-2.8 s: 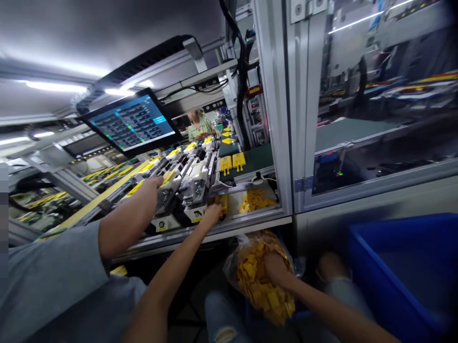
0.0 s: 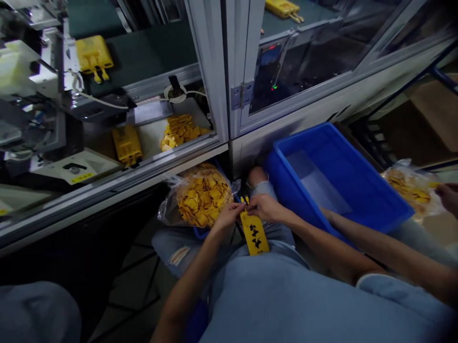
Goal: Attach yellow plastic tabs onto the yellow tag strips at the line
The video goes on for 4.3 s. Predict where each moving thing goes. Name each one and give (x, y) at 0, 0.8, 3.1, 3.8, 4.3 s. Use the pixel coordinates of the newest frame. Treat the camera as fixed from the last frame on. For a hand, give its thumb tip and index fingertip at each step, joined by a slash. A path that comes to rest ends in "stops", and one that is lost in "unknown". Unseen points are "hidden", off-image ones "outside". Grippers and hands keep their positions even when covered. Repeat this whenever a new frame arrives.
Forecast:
yellow tag strip: (94, 54) (94, 54) (70, 49) (188, 153) (261, 232)
small yellow plastic tab: (246, 209) (248, 220) hidden hidden hidden
small yellow plastic tab: hidden hidden (220, 193) (247, 174) (249, 199)
left hand: (248, 205)/(250, 212) (251, 223)/(251, 218) (106, 58)/(99, 67) (181, 153)/(184, 146) (252, 211)/(254, 216)
right hand: (249, 213)/(246, 214) (251, 220)/(254, 220) (221, 196)/(218, 201) (247, 174)/(248, 167) (251, 197)/(250, 194)

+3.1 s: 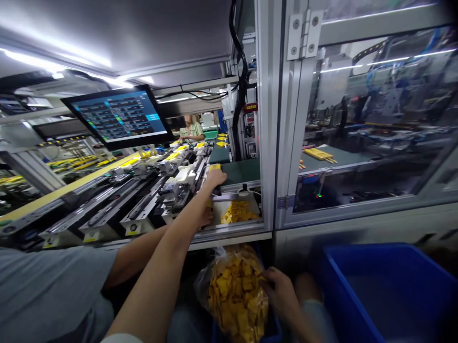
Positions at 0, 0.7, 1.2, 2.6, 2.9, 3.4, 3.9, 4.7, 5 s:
yellow tag strip: (215, 169) (246, 229) outside outside outside (215, 226) (207, 212) hidden hidden
small yellow plastic tab: (262, 278) (293, 269) (295, 306) outside hidden hidden hidden hidden hidden
small yellow plastic tab: hidden hidden hidden hidden hidden hidden hidden (270, 293) (283, 295)
left hand: (226, 174)/(221, 175) (244, 228)/(246, 224) (297, 330)/outside outside outside (211, 234)/(209, 231) (203, 218)/(208, 215) (251, 170)/(244, 171) (248, 191)/(251, 182)
right hand: (262, 282)/(258, 286) (292, 268)/(295, 261) (296, 304)/(296, 300) outside (269, 337)/outside (244, 294)/(244, 295) (246, 291)/(243, 290) (271, 294)/(265, 297) (283, 296)/(280, 297)

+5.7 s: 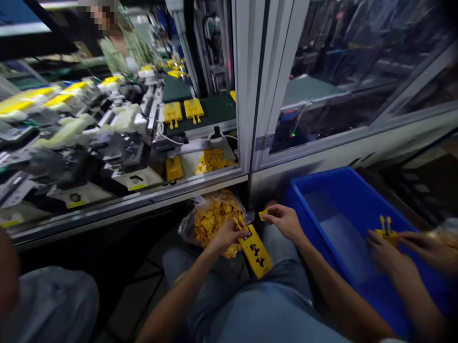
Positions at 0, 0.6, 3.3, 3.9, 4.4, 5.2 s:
yellow tag strip: (256, 253) (267, 270) hidden hidden hidden (173, 169)
yellow tag strip: (193, 109) (193, 109) (193, 109) (188, 106) (203, 127) (261, 265)
small yellow plastic tab: (263, 215) (259, 243) hidden hidden hidden hidden
small yellow plastic tab: hidden hidden hidden (254, 222) (266, 201) (257, 241)
left hand: (252, 233)/(248, 231) (259, 238)/(262, 245) (184, 172)/(183, 169) (213, 117)/(197, 121) (199, 140)/(207, 132) (258, 238)/(256, 242)
right hand: (262, 215)/(264, 212) (262, 244)/(258, 243) unknown

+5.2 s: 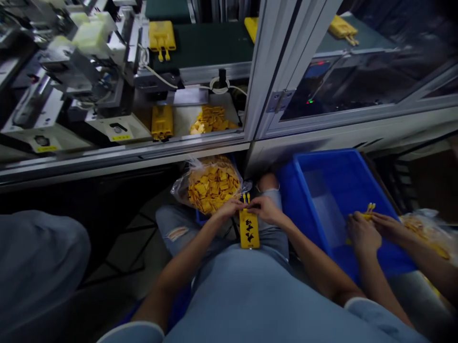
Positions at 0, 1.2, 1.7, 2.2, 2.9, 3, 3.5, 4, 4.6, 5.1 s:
yellow tag strip: (249, 230) (249, 231) (244, 237) (168, 140) (149, 116) (151, 114) (154, 114) (154, 114) (154, 114) hidden
yellow tag strip: (162, 36) (162, 36) (162, 36) (162, 36) (162, 36) (162, 36) (158, 31) (220, 114) (250, 230) (249, 230)
small yellow plastic tab: (248, 210) (250, 213) (242, 220) hidden hidden hidden hidden hidden hidden hidden
small yellow plastic tab: hidden hidden hidden hidden hidden hidden (237, 195) (261, 171) (251, 202) (248, 210)
left hand: (250, 207)/(247, 210) (248, 214)/(246, 217) (239, 225)/(241, 225) (162, 150)/(153, 143) (147, 138)/(154, 137) (151, 125)/(160, 126) (197, 60)/(171, 60) (217, 115)/(212, 109) (248, 208)/(247, 210) (248, 206)/(249, 210)
right hand: (248, 211)/(246, 210) (251, 215)/(256, 215) (240, 224)/(251, 224) (225, 202)/(223, 199) (225, 196)/(225, 195) (225, 196)/(225, 194) (235, 198)/(233, 196) (259, 174)/(259, 171) (249, 203)/(246, 197) (246, 209)/(249, 209)

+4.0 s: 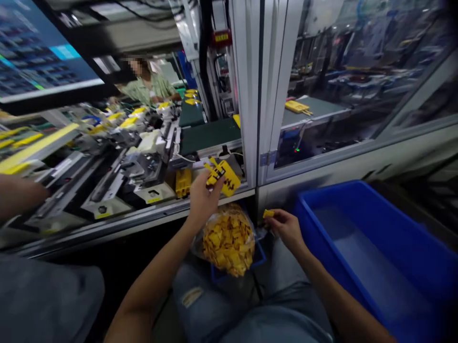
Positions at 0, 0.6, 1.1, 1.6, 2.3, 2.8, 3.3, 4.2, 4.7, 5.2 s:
yellow tag strip: (226, 177) (270, 283) (271, 284) (272, 284) (269, 291) (260, 297) (187, 191) (189, 183) stops
yellow tag strip: hidden hidden (201, 133) (201, 133) (201, 133) (201, 133) (201, 133) (196, 133) (207, 142) (237, 218)
small yellow plastic tab: (268, 214) (267, 248) (266, 258) (268, 259) (267, 267) hidden hidden hidden hidden hidden
small yellow plastic tab: hidden hidden hidden hidden hidden hidden hidden hidden (241, 232) (266, 220)
left hand: (224, 180)/(220, 175) (265, 255)/(266, 259) (265, 253)/(267, 259) (265, 253)/(268, 259) (265, 271)/(265, 271) (252, 284)/(250, 279) (188, 197)/(189, 191) (196, 147)/(201, 146) (213, 157)/(212, 148) (230, 210)/(229, 206)
right hand: (266, 218)/(267, 215) (264, 249)/(261, 243) (263, 257)/(267, 256) (266, 257)/(267, 259) (266, 270)/(275, 274) (249, 268)/(261, 269) unknown

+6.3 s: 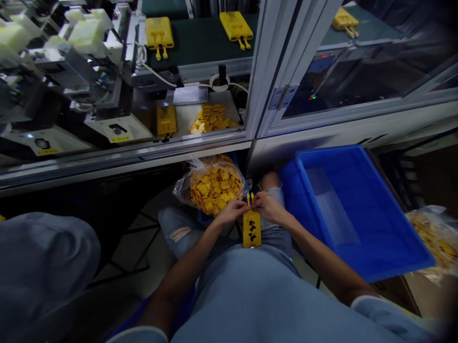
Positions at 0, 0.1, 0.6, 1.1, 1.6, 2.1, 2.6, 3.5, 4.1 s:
yellow tag strip: (252, 230) (251, 229) (243, 236) (201, 157) (158, 123) (162, 120) stops
yellow tag strip: (159, 32) (159, 32) (159, 32) (159, 32) (159, 32) (148, 27) (197, 60) (253, 227) (252, 229)
small yellow plastic tab: (252, 209) (251, 209) (241, 219) hidden hidden hidden hidden hidden hidden
small yellow plastic tab: hidden hidden hidden hidden hidden hidden (238, 185) (251, 207) (251, 210)
left hand: (251, 208)/(251, 212) (252, 210)/(250, 212) (239, 224)/(241, 221) (182, 167)/(172, 160) (152, 137)/(163, 131) (147, 45)/(154, 43) (204, 82)/(213, 65) (253, 203)/(252, 209) (253, 212)/(251, 211)
right hand: (252, 209)/(250, 209) (252, 208)/(251, 207) (241, 223)/(250, 223) (225, 203)/(219, 201) (225, 202)/(224, 201) (225, 199)/(223, 199) (236, 185)/(235, 184) (251, 207)/(249, 207) (252, 211)/(254, 209)

